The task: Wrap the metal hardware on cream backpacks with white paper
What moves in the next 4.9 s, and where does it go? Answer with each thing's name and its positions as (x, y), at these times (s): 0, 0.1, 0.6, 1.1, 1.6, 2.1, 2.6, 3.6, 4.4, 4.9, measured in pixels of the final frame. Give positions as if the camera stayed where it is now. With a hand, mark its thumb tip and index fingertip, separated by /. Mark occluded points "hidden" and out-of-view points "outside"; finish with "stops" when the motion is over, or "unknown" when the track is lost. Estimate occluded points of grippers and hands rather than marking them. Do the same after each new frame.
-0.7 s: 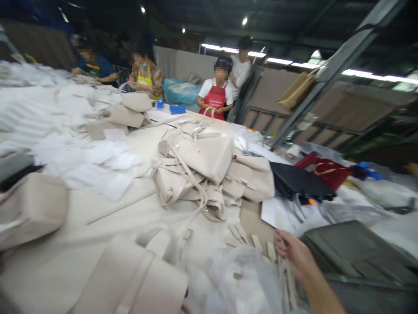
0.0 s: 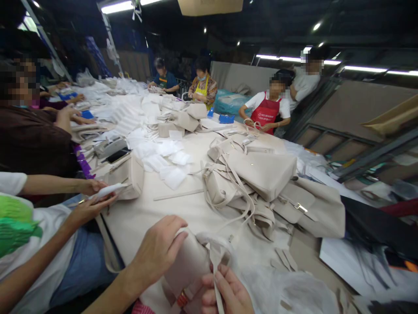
cream backpack: (191, 272) (192, 275) (199, 306) (206, 289) (207, 267) (211, 256) (206, 269) (208, 280) stops
cream leather tag with strap: (216, 277) (215, 282) (212, 295) (215, 263) (220, 243) (223, 245) (224, 253) (221, 264) (228, 260) (227, 264)
left hand: (186, 232)/(190, 232) (203, 222)/(208, 223) (214, 257)/(224, 261) (209, 250)/(207, 242) (211, 209)/(216, 210) (236, 210)/(230, 214) (238, 223)/(237, 214) (218, 263)/(219, 263) (224, 268)/(220, 268) (227, 271)/(219, 263)
right hand: (214, 267)/(209, 276) (211, 263)/(212, 261) (205, 269)/(200, 275) (216, 253)/(207, 264) (215, 247)/(208, 244) (221, 248)/(218, 240) (219, 261)/(217, 246) (222, 266)/(222, 258) (227, 266)/(232, 259) (229, 273)/(222, 272)

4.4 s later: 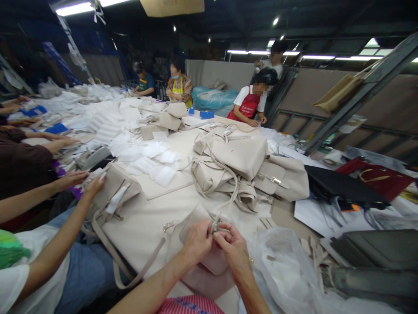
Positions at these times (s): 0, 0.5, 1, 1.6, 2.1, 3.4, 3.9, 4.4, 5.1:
cream leather tag with strap: (215, 229) (215, 231) (216, 229) (217, 240) (216, 254) (217, 247) (216, 246) (210, 244) (219, 255)
white wrapping paper sheet: hidden hidden hidden hidden hidden (255, 300) (255, 299) (255, 304) (239, 274)
left hand: (213, 236)/(209, 236) (216, 237)/(209, 233) (217, 244)/(214, 232) (214, 233)/(218, 241) (224, 237)/(224, 237) (226, 237)/(221, 242) (225, 240)/(217, 239) (220, 234)/(212, 236) (226, 245)/(221, 246)
right hand: (213, 232)/(218, 228) (215, 236)/(212, 239) (215, 240)/(216, 238) (218, 248)/(215, 245) (216, 273)/(209, 268) (251, 291)/(251, 284) (257, 287)/(254, 296) (246, 262)/(248, 276) (245, 278)/(240, 264)

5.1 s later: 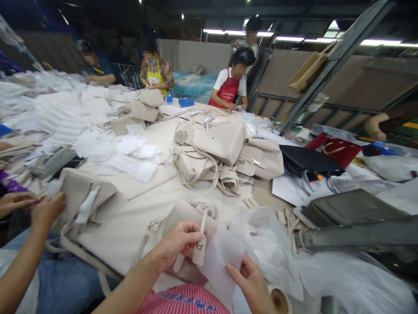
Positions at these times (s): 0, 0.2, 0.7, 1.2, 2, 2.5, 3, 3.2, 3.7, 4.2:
cream leather tag with strap: (199, 249) (198, 251) (194, 249) (193, 248) (190, 239) (188, 246) (185, 241) hidden hidden hidden
white wrapping paper sheet: (222, 262) (212, 257) (206, 251) (202, 249) (195, 243) (197, 246) (195, 244) (195, 242) (200, 248) (212, 246)
left hand: (206, 238)/(202, 238) (204, 241)/(196, 244) (197, 244)/(194, 245) (196, 243)/(193, 242) (191, 242)/(191, 240) (193, 244)/(188, 237) (187, 243)/(189, 240) (187, 248)/(190, 242) (201, 232)/(196, 236) (209, 232)/(205, 235)
right hand: (227, 264)/(223, 251) (213, 256)/(207, 249) (207, 258)/(205, 249) (200, 255)/(198, 245) (202, 221)/(196, 224) (197, 222)/(201, 217) unknown

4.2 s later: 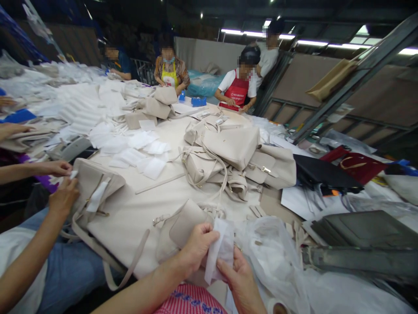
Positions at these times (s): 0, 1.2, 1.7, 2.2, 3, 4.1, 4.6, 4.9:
white wrapping paper sheet: (220, 250) (228, 246) (231, 245) (222, 246) (217, 248) (204, 236) (203, 231) (206, 230)
left hand: (218, 236)/(213, 239) (227, 245)/(226, 235) (232, 238)/(226, 233) (223, 233)/(222, 225) (220, 234)/(215, 232) (204, 228)/(206, 232) (199, 226)/(206, 224) (204, 226)/(207, 225)
right hand: (218, 257)/(218, 241) (226, 256)/(229, 261) (230, 261)/(230, 254) (229, 270)/(223, 262) unknown

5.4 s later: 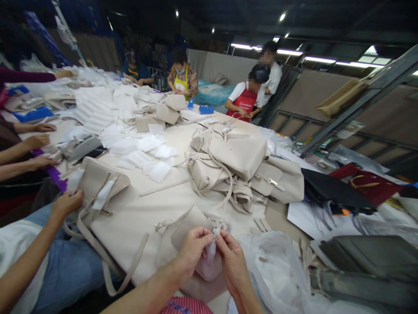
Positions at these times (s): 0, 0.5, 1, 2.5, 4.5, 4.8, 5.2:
white wrapping paper sheet: (211, 249) (205, 258) (213, 240) (220, 251) (211, 254) (211, 252) (209, 249)
piece of clear tape: hidden hidden hidden outside (252, 290) (218, 237) (215, 237)
left hand: (217, 236)/(212, 242) (215, 238)/(212, 243) (213, 235)/(218, 234) (230, 241)/(220, 238) (219, 242)/(217, 245) (216, 244)/(217, 246) (210, 245)/(216, 236)
right hand: (216, 235)/(213, 234) (215, 237)/(215, 236) (215, 233)/(213, 237) outside (256, 300)/(255, 313) (215, 240)/(221, 253) (214, 239)/(218, 251)

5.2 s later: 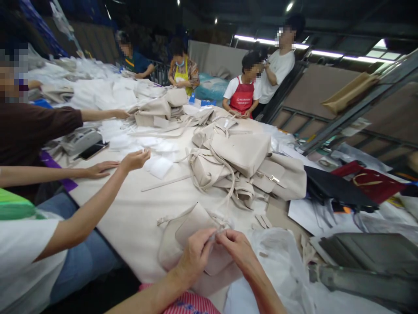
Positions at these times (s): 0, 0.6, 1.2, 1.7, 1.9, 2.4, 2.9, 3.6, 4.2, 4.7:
white wrapping paper sheet: (212, 244) (210, 261) (208, 263) (207, 263) (208, 264) (207, 254) (207, 254) (206, 252) (208, 231) (208, 233)
left hand: (213, 241)/(219, 232) (213, 240)/(208, 239) (213, 242)/(203, 237) (211, 246)/(204, 237) (211, 245)/(205, 237) (212, 227)/(214, 231) (216, 228)/(214, 234) (211, 232)/(216, 239) (202, 244)/(214, 243) (205, 244)/(215, 250)
right hand: (217, 235)/(220, 246) (214, 236)/(215, 236) (218, 234)/(214, 230) (227, 229)/(213, 228) (216, 237)/(213, 228) (214, 233)/(212, 227) (215, 232)/(212, 229) (210, 231)/(209, 222) (213, 232)/(208, 220) (211, 227)/(206, 228)

